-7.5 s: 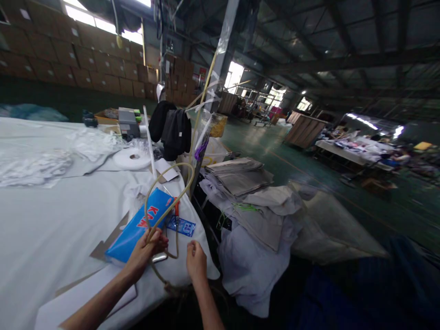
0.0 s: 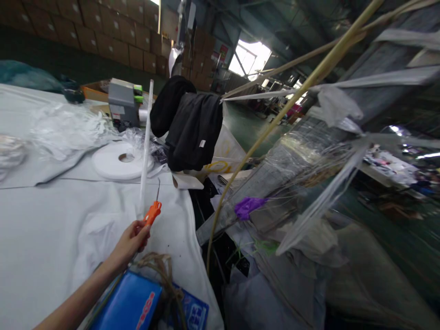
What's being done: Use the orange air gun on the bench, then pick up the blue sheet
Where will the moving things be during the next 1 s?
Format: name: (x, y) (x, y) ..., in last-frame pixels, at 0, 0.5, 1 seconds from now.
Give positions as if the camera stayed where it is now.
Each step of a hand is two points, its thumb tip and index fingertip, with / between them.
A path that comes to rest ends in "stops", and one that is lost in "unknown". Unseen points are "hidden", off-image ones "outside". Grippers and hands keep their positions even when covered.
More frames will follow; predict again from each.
left hand: (154, 223)/(148, 226) (148, 215)/(150, 224) (148, 223)/(152, 227)

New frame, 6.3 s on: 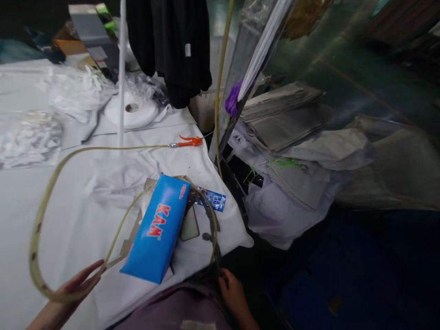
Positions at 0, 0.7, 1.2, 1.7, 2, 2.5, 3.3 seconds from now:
yellowish air hose: (36, 247) outside (93, 111) (118, 167) stops
blue KAM box: (158, 227) (158, 227) (158, 227) (158, 227) (158, 227) (163, 228) (169, 219)
left hand: (92, 287)/(105, 263) (87, 189)/(85, 187) (117, 135)/(113, 137) (110, 174)/(115, 176) (144, 209)/(146, 207) (156, 226)/(145, 217) (163, 212)/(155, 209)
right hand: (222, 276)/(219, 269) (218, 243)/(218, 232) (221, 223)/(220, 215) (182, 243)/(188, 224) (183, 240)/(191, 221) (181, 254)/(188, 234) (194, 246)/(190, 234)

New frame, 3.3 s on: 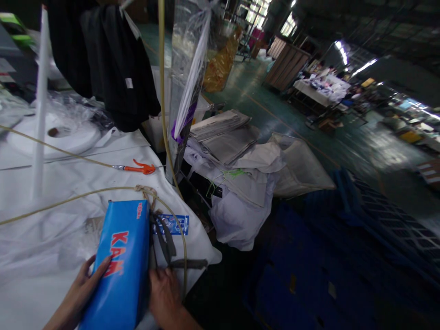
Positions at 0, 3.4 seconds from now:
small blue printed sheet: (173, 225) (186, 232)
left hand: (110, 256)/(99, 255) (116, 243)/(107, 220)
right hand: (157, 284)/(150, 272) (194, 234)/(193, 232)

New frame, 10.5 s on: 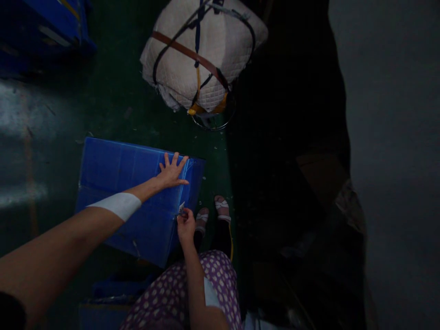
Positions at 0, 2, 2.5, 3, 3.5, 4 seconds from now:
left hand: (188, 181)/(186, 156) (185, 181)/(187, 156) (182, 183)/(185, 158) (181, 183)/(184, 158) (162, 213)/(163, 216) (162, 210)/(163, 213)

